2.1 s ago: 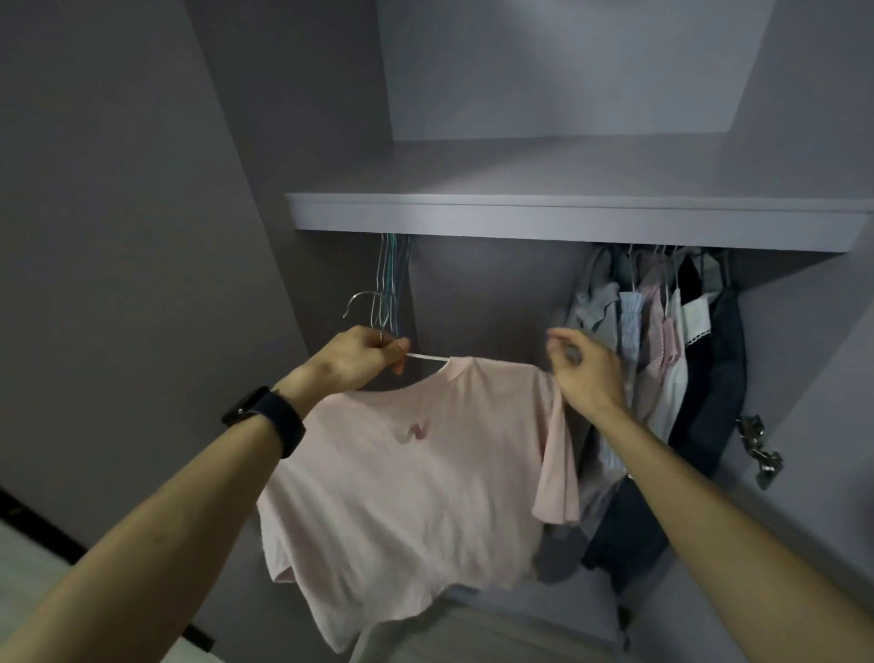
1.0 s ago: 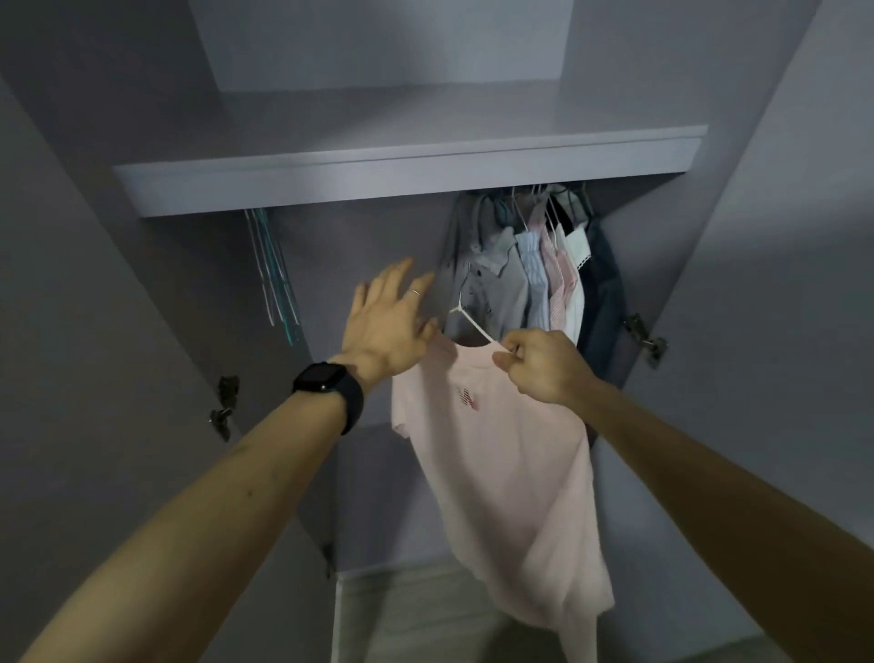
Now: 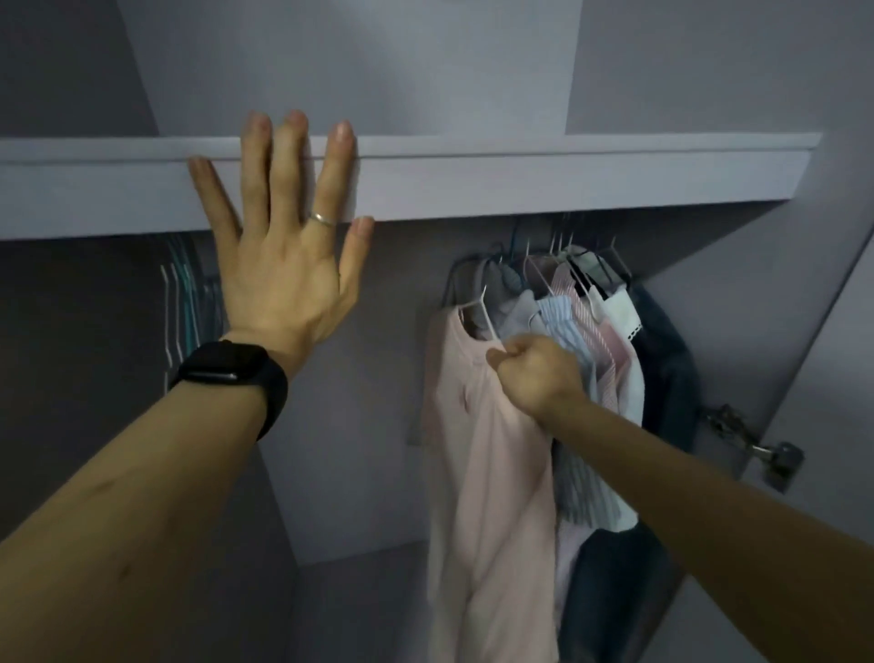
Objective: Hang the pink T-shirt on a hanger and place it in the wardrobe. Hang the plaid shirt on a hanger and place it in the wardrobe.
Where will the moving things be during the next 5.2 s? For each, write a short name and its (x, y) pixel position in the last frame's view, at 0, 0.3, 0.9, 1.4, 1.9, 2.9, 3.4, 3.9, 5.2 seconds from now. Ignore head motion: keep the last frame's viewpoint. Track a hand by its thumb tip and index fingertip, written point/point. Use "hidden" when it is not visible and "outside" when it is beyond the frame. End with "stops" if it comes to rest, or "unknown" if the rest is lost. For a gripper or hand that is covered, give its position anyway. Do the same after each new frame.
pink T-shirt: (492, 492) (463, 454) (476, 423) (484, 408) stops
white wire hanger: (483, 309) (468, 278) (499, 266) hidden hidden hidden hidden hidden hidden
left hand: (360, 212)/(331, 127) (363, 215)/(330, 129) (359, 217)/(330, 137) (360, 224)/(330, 132) (460, 315)/(409, 226) unknown
right hand: (493, 350)/(515, 376) (473, 303)/(476, 322) (518, 293)/(532, 300) (496, 331)/(501, 317) (759, 303)/(718, 272) unknown

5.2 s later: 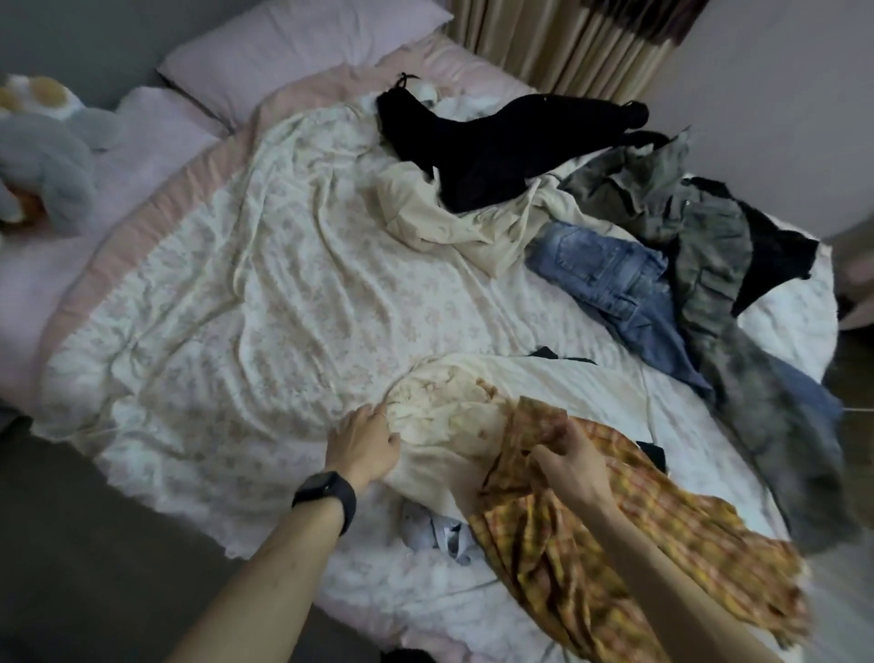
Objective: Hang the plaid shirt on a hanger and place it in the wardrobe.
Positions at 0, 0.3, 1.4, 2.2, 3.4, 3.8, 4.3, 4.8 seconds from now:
yellow plaid shirt: (621, 533) (656, 588) hidden hidden hidden hidden hidden outside
left hand: (397, 428)/(383, 398) (564, 483)/(573, 419) unknown
right hand: (539, 452)/(541, 439) (668, 545)/(657, 486) unknown

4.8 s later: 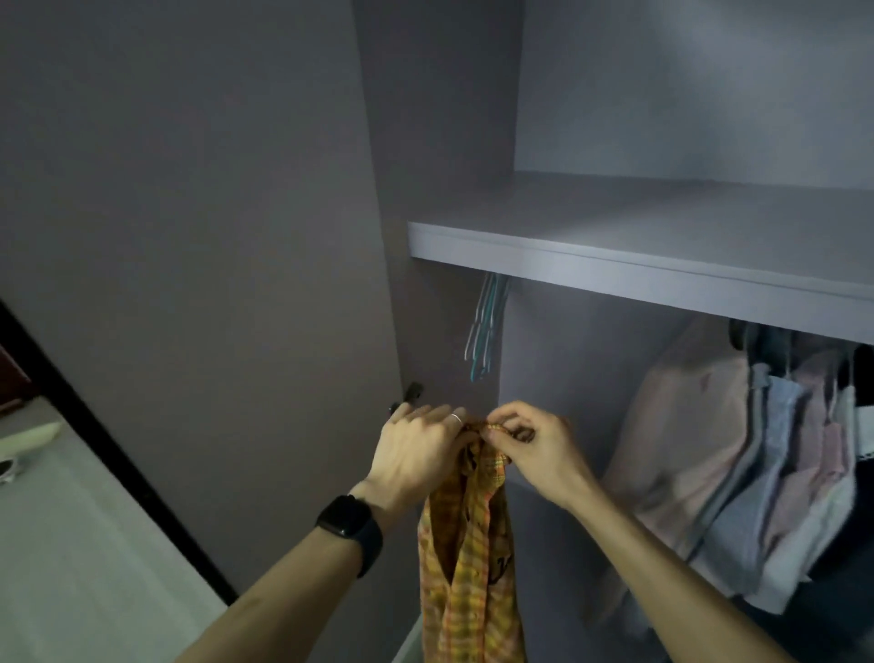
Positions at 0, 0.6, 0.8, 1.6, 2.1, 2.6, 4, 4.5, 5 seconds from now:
yellow plaid shirt: (467, 554) (366, 436) (373, 438) (373, 468) (375, 495) (429, 580) (528, 544) (478, 583) (496, 597)
light blue hanger: hidden hidden hidden (501, 309) (548, 371) (527, 433) (680, 543) (586, 587) (562, 554)
left hand: (471, 430)/(459, 431) (346, 345)/(352, 339) (350, 348)/(353, 338) (357, 358)/(361, 336) (352, 382)/(358, 365) (455, 454)/(488, 432) (481, 417)/(471, 427) (505, 460)/(497, 466) (531, 503)/(525, 494)
right hand: (486, 432)/(485, 425) (477, 360)/(486, 358) (484, 347)/(499, 347) (510, 311)/(518, 325) (573, 412)/(585, 461) (602, 528)/(637, 592) (672, 516)/(676, 547) (606, 566)/(592, 583) (561, 506)/(546, 514)

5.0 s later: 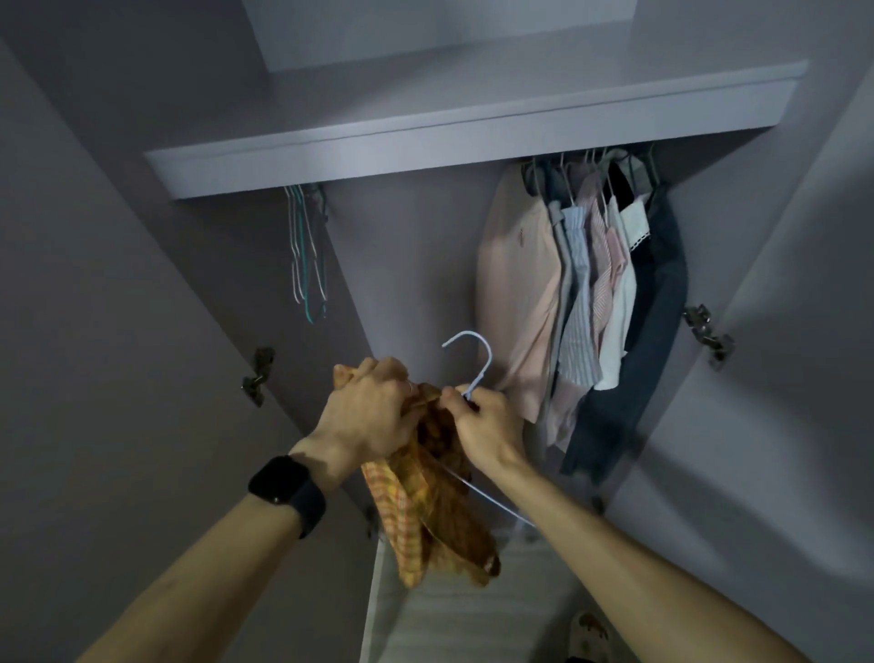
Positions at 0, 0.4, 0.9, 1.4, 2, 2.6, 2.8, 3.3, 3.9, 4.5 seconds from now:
yellow plaid shirt: (423, 499) (386, 466) (389, 463) (400, 453) (340, 452) (372, 443) (416, 429) (416, 409) (385, 440) (403, 461)
light blue hanger: (464, 431) (448, 425) (435, 427) (431, 380) (392, 369) (372, 330) (405, 305) (413, 286) (377, 358) (390, 334)
left hand: (421, 403)/(414, 399) (376, 386)/(408, 356) (370, 367)/(408, 364) (348, 340)/(387, 317) (309, 320)/(355, 298) (324, 322)/(336, 286) (376, 325)/(383, 286) (390, 298)/(378, 269) (284, 312)/(286, 334) (346, 348)/(334, 327)
right hand: (448, 392)/(439, 406) (460, 387)/(428, 390) (420, 396)/(429, 403) (483, 357)/(480, 344) (430, 399)/(446, 406) (436, 294)/(439, 299) (430, 263)/(434, 269) (449, 290)/(468, 289) (417, 355)/(444, 357) (428, 331)/(458, 347)

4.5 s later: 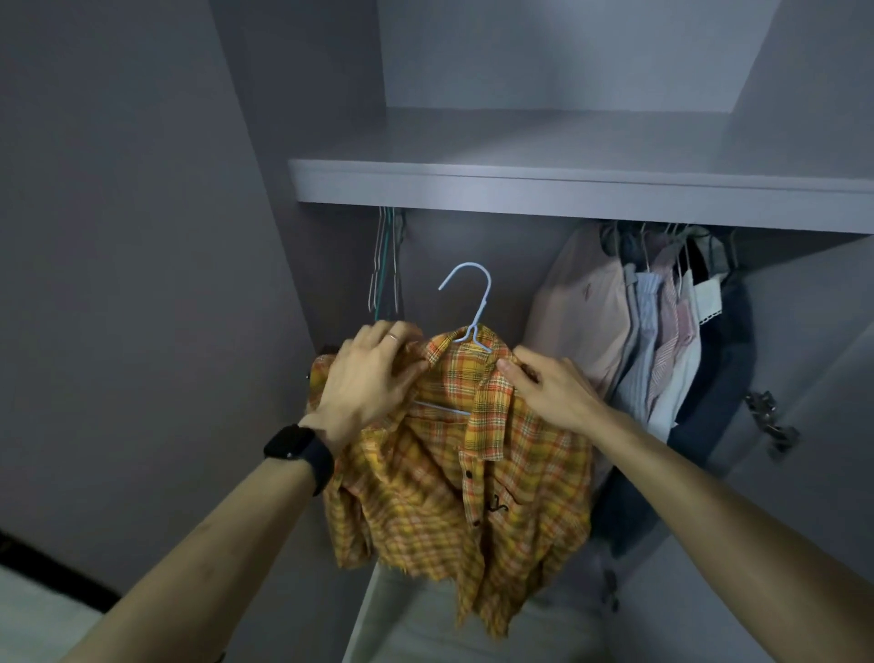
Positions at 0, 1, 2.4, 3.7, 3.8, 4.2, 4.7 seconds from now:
yellow plaid shirt: (457, 478) (457, 442) (423, 461) (481, 443) (490, 440) (542, 440) (543, 400)
light blue hanger: (467, 355) (452, 312) (426, 336) (499, 335) (502, 331) (536, 318) (543, 283)
left hand: (426, 360)/(418, 339) (461, 266)/(446, 283) (428, 307)/(423, 325) (511, 299)/(509, 309) (516, 295)/(516, 300) (478, 296)/(482, 254) (495, 211)/(478, 157)
right hand: (503, 361)/(527, 382) (470, 392)/(488, 371) (467, 363)/(470, 357) (537, 359)/(543, 367) (543, 357)/(552, 366) (568, 356)/(576, 367) (556, 322)/(566, 335)

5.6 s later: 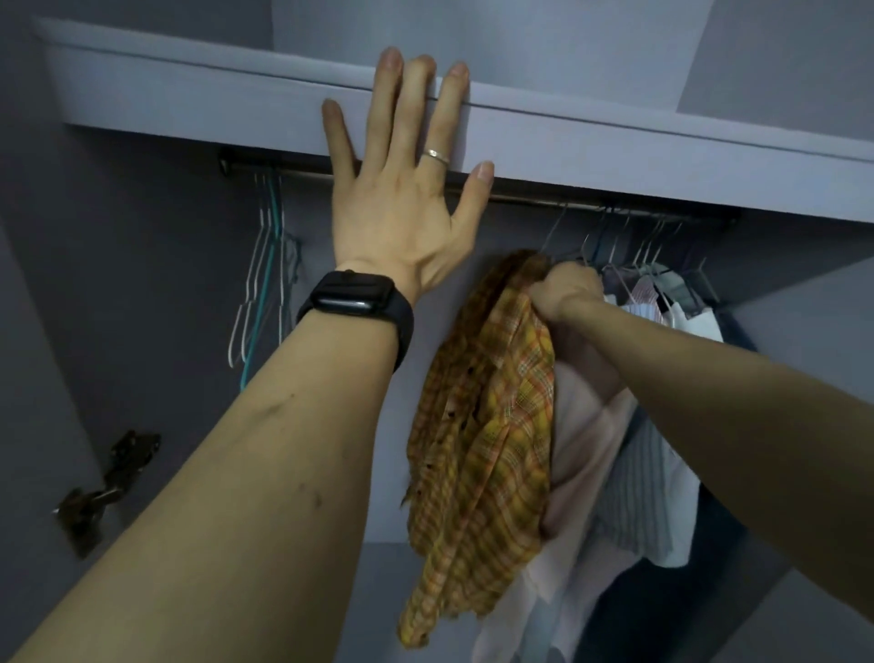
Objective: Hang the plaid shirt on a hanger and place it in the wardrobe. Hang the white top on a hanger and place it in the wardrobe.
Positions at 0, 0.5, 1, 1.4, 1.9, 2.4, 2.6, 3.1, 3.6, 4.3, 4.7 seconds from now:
yellow plaid shirt: (481, 437) (526, 427) (605, 388) (605, 388) (605, 388) hidden hidden hidden hidden hidden hidden
light blue hanger: (549, 246) (568, 234) hidden hidden hidden hidden hidden hidden hidden hidden hidden
left hand: (479, 163)/(447, 66) (478, 177)/(440, 91) (569, 291)/(535, 193) (695, 530)/(652, 449) outside unknown
right hand: (534, 281)/(549, 298) (573, 308)/(575, 304) outside outside outside unknown

